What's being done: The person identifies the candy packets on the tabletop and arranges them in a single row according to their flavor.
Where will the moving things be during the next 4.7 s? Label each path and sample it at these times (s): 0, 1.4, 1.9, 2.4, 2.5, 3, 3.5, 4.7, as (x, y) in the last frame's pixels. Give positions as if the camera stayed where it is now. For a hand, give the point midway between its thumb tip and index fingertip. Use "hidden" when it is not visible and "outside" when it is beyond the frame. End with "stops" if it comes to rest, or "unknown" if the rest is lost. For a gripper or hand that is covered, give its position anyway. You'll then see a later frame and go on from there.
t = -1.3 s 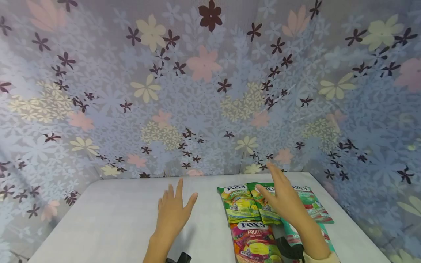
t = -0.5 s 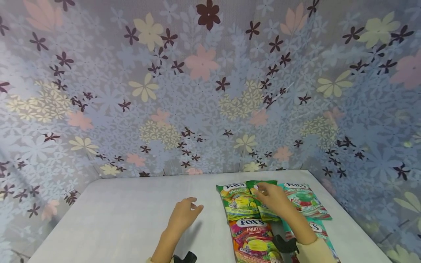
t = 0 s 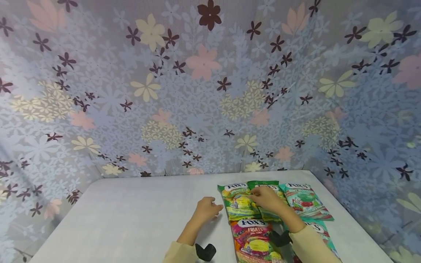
green Fox's Spring Tea candy packet: (239, 202) (240, 201) (238, 198) (235, 192) (235, 192) (233, 200) (232, 202) (230, 205)
left hand: (224, 202) (233, 205) (229, 203) (225, 193) (224, 193) (223, 198) (221, 201) (218, 202)
right hand: (254, 194) (259, 196) (253, 191) (251, 184) (251, 185) (252, 191) (251, 195) (250, 198)

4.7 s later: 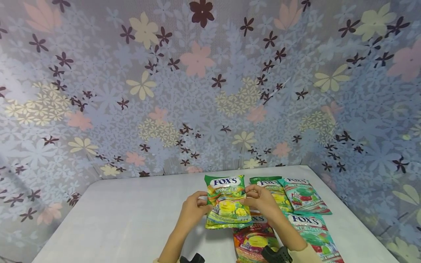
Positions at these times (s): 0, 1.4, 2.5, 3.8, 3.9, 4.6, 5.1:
green Fox's Spring Tea candy packet: (227, 202) (185, 200) (156, 201) (146, 208) stops
left hand: (216, 199) (176, 197) (147, 201) (133, 207) (133, 207) (133, 204) (163, 194)
right hand: (247, 195) (204, 195) (177, 200) (168, 201) (167, 201) (168, 202) (182, 197)

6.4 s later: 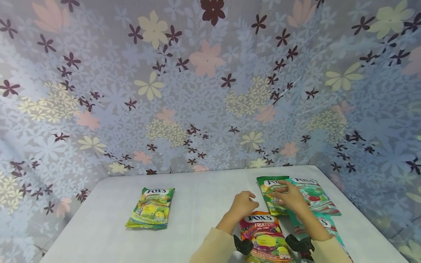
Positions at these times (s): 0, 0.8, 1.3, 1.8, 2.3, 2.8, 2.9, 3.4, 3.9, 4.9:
green Fox's Spring Tea candy packet: (276, 195) (278, 196) (279, 196) (279, 195) (274, 194) (268, 190) (266, 189) (256, 187) (247, 187) (237, 193)
left hand: (261, 200) (268, 200) (269, 200) (270, 202) (266, 200) (259, 189) (257, 188) (246, 185) (237, 185) (226, 192)
right hand: (280, 186) (290, 188) (291, 185) (292, 184) (291, 183) (284, 179) (283, 178) (277, 177) (268, 179) (257, 184)

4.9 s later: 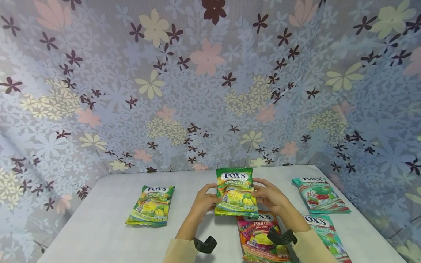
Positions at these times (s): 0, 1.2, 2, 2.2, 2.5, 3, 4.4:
green Fox's Spring Tea candy packet: (236, 192) (213, 196) (189, 200) (186, 202) stops
left hand: (226, 191) (205, 195) (178, 197) (176, 199) (173, 201) (172, 203) (189, 192)
right hand: (257, 183) (233, 188) (209, 194) (206, 196) (204, 199) (203, 199) (207, 200)

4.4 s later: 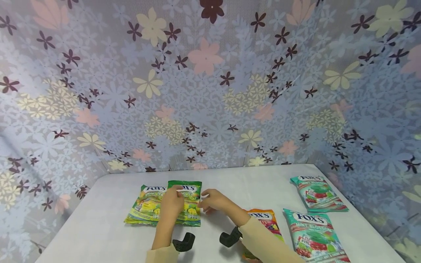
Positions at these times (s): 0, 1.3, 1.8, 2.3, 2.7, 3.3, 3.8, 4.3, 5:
orange Fox's Fruits candy packet: (264, 232) (264, 232) (261, 235) (260, 235) (257, 233) (247, 224) (242, 215) stops
left hand: (188, 192) (242, 226) (246, 230) (246, 228) (244, 225) (236, 218) (230, 210) stops
right hand: (205, 199) (262, 207) (277, 214) (277, 222) (273, 219) (264, 209) (261, 200) stops

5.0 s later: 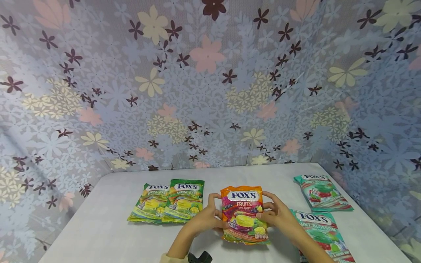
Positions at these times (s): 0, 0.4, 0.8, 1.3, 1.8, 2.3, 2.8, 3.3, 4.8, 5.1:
orange Fox's Fruits candy packet: (244, 215) (244, 215) (237, 218) (225, 206) (218, 199) stops
left hand: (231, 209) (231, 209) (227, 208) (217, 195) (211, 194) (209, 199) (210, 201) (210, 200) (277, 230) (289, 233)
right hand: (262, 199) (263, 200) (257, 205) (244, 194) (236, 188) (235, 189) (234, 190) (235, 191) (290, 211) (311, 214)

